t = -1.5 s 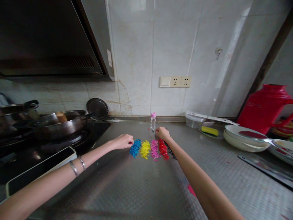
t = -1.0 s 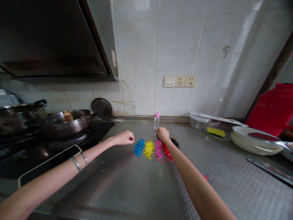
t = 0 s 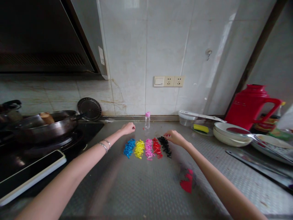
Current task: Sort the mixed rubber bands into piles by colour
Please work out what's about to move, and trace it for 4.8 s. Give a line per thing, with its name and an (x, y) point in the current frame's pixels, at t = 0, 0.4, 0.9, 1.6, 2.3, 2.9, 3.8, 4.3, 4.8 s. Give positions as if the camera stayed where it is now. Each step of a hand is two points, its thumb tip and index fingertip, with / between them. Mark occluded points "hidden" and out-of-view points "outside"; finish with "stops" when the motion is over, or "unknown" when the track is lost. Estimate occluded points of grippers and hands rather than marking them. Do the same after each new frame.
red rubber band: (143, 128) (143, 128) (143, 129) (142, 129) (151, 135) hidden hidden hidden hidden
left hand: (134, 130)/(135, 130) (142, 128)/(143, 129) (143, 128)/(143, 130) (142, 129)/(142, 130) (150, 135)/(152, 136) (150, 132)/(149, 134) (135, 129)/(135, 133) (133, 127)/(134, 132) (132, 127)/(133, 132)
right hand: (166, 137)/(164, 137) (160, 138)/(158, 139) (157, 139)/(155, 141) (163, 137)/(160, 138) (164, 137)/(161, 137) (159, 139)/(154, 140) (150, 123)/(152, 118) (145, 121)/(150, 115) (146, 122)/(148, 119)

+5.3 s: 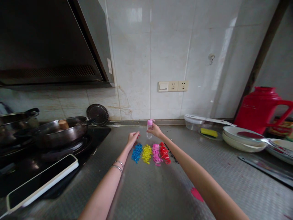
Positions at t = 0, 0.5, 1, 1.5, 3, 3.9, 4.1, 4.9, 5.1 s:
pink bottle cap: (150, 123) (152, 124) (151, 127) (150, 126) (159, 137) stops
left hand: (139, 131)/(140, 136) (139, 132)/(140, 135) (152, 131)/(152, 126) (153, 132)/(152, 128) (154, 132)/(153, 131) (153, 132)/(152, 129) (150, 130)/(150, 128) (138, 149)/(139, 146) (137, 154)/(139, 151)
right hand: (147, 131)/(149, 127) (149, 133)/(151, 128) (148, 136)/(149, 128) (153, 135)/(152, 124) (157, 140)/(157, 135) (152, 138)/(151, 131) (148, 138)/(148, 132) (144, 139)/(146, 135) (144, 140)/(146, 135)

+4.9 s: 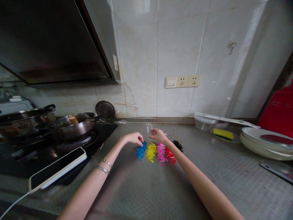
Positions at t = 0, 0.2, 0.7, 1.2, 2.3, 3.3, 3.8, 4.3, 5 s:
bunch of blue rubber bands: (144, 145) (144, 145) (143, 144) (142, 126) (147, 128) hidden hidden hidden hidden
bunch of blue rubber bands: hidden hidden hidden hidden hidden (143, 147) (143, 146) (143, 123) (148, 125)
left hand: (142, 146)/(143, 143) (141, 151)/(143, 148) (141, 146)/(142, 145) (141, 126)/(141, 126) (147, 126)/(149, 125) (143, 148)/(144, 145) (141, 146)/(143, 146) (141, 125)/(142, 125) (146, 125)/(148, 126)

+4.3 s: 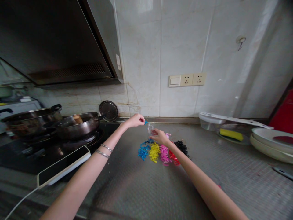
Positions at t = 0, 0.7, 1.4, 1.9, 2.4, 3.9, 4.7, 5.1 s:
small clear plastic bottle: (151, 132) (151, 132) (151, 132) (151, 132) (151, 133) (145, 130) stops
bunch of blue rubber bands: (146, 123) (151, 125) (152, 124) (151, 129) hidden hidden hidden hidden
left hand: (144, 124)/(145, 124) (150, 125)/(151, 125) (150, 125)/(151, 126) (151, 122)/(151, 123) (150, 123)/(151, 123) (147, 130)/(146, 128) stops
right hand: (150, 137)/(151, 133) (150, 137)/(151, 133) (150, 137)/(151, 133) (150, 137)/(151, 133) (150, 137)/(151, 133) (149, 141)/(145, 140) (148, 146)/(144, 144) (149, 149)/(143, 143)

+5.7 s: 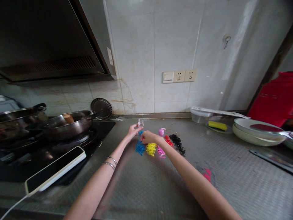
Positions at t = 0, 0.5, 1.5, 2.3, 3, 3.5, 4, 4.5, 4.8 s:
bunch of blue rubber bands: (142, 141) (141, 122) hidden hidden hidden hidden hidden hidden hidden
bunch of blue rubber bands: hidden hidden hidden hidden hidden (139, 147) (141, 148) (140, 146) (137, 134)
left hand: (143, 127)/(142, 125) (143, 127)/(142, 126) (143, 128)/(142, 126) (143, 129)/(142, 127) (142, 139)/(141, 140) (137, 143)/(136, 144) (141, 151)/(142, 147) (138, 146)/(139, 146) (135, 133)/(136, 133)
right hand: (144, 142)/(141, 142) (143, 123)/(141, 122) (142, 119)/(138, 118) (140, 125)/(142, 123) stops

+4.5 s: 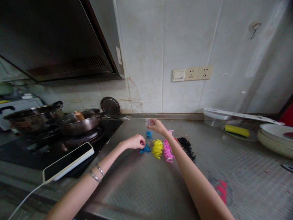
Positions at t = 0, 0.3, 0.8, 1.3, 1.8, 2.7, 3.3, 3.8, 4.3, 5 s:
bunch of blue rubber bands: (145, 147) (142, 134) (147, 118) (149, 120) (150, 121) hidden hidden hidden hidden hidden
single blue rubber band: hidden hidden (137, 127) (137, 127) (137, 127) (137, 127) (137, 127) (137, 127) (138, 128) (145, 116)
left hand: (143, 147)/(145, 147) (140, 133)/(142, 133) (145, 117)/(146, 118) (147, 119)/(149, 120) (148, 120)/(149, 120) (148, 116)/(146, 118) (146, 119)/(146, 119) (146, 116)/(147, 116) (140, 129)/(138, 128) (145, 117)/(145, 117)

